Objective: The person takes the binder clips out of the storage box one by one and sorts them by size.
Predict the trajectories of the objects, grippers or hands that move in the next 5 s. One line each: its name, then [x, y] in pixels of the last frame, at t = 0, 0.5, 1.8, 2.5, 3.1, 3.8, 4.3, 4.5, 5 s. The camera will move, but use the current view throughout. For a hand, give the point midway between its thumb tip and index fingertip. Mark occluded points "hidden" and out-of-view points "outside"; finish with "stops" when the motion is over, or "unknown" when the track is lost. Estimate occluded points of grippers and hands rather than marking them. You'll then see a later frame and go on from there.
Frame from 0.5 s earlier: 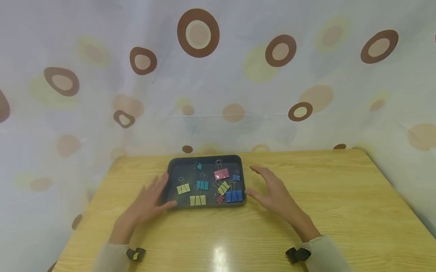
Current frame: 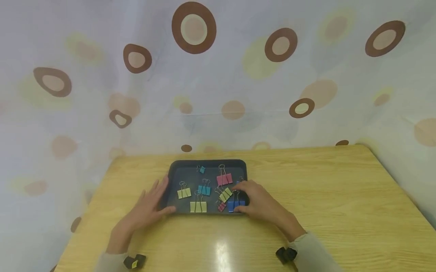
large blue binder clip: [236, 206] [235, 207] [250, 179] [267, 166] [269, 171] stops
right hand: [237, 197] [238, 203] [253, 176] [271, 164] [275, 167] [276, 168] [273, 156] [261, 158] [238, 171]

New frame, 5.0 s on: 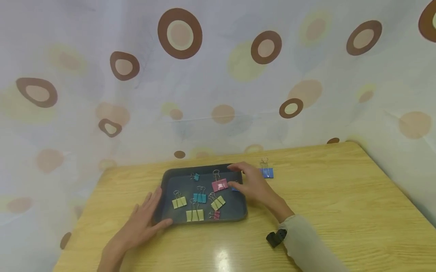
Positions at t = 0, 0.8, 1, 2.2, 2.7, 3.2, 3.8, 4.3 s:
large pink binder clip: [219, 184] [219, 187] [220, 187] [247, 174] [273, 161] [292, 162] [291, 170] [290, 172]
right hand: [233, 175] [225, 184] [225, 185] [251, 171] [278, 158] [296, 160] [296, 166] [295, 167]

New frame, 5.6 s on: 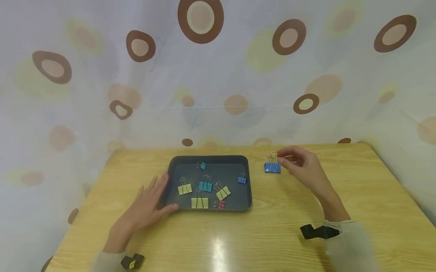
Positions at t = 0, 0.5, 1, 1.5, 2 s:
right hand: [280, 157] [233, 182] [211, 194] [206, 199] [205, 198]

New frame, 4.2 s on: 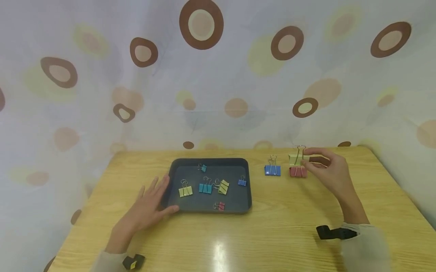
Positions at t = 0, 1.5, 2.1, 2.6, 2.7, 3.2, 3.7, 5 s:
large yellow binder clip: [298, 160] [321, 171] stops
right hand: [305, 157] [327, 168] [334, 160] [323, 157] [318, 156] [284, 160] [250, 170] [226, 183]

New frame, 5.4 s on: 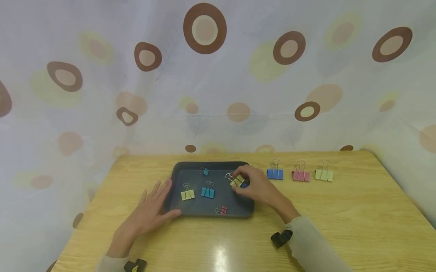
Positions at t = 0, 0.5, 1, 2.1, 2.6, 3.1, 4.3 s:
medium yellow binder clip: [237, 182] [247, 183] [263, 182] [278, 191] stops
right hand: [237, 182] [247, 181] [264, 179] [282, 188] [283, 189] [284, 181] [234, 182]

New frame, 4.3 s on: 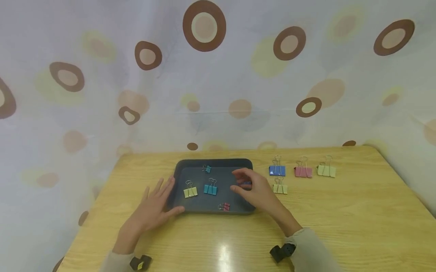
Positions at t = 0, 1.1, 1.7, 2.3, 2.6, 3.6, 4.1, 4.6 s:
medium teal binder clip: [211, 190] [210, 190] [209, 193] [211, 191] [215, 191] [246, 192] [268, 193] [288, 189]
right hand: [236, 179] [213, 186] [213, 190] [217, 188] [221, 188] [250, 189] [271, 190] [292, 185]

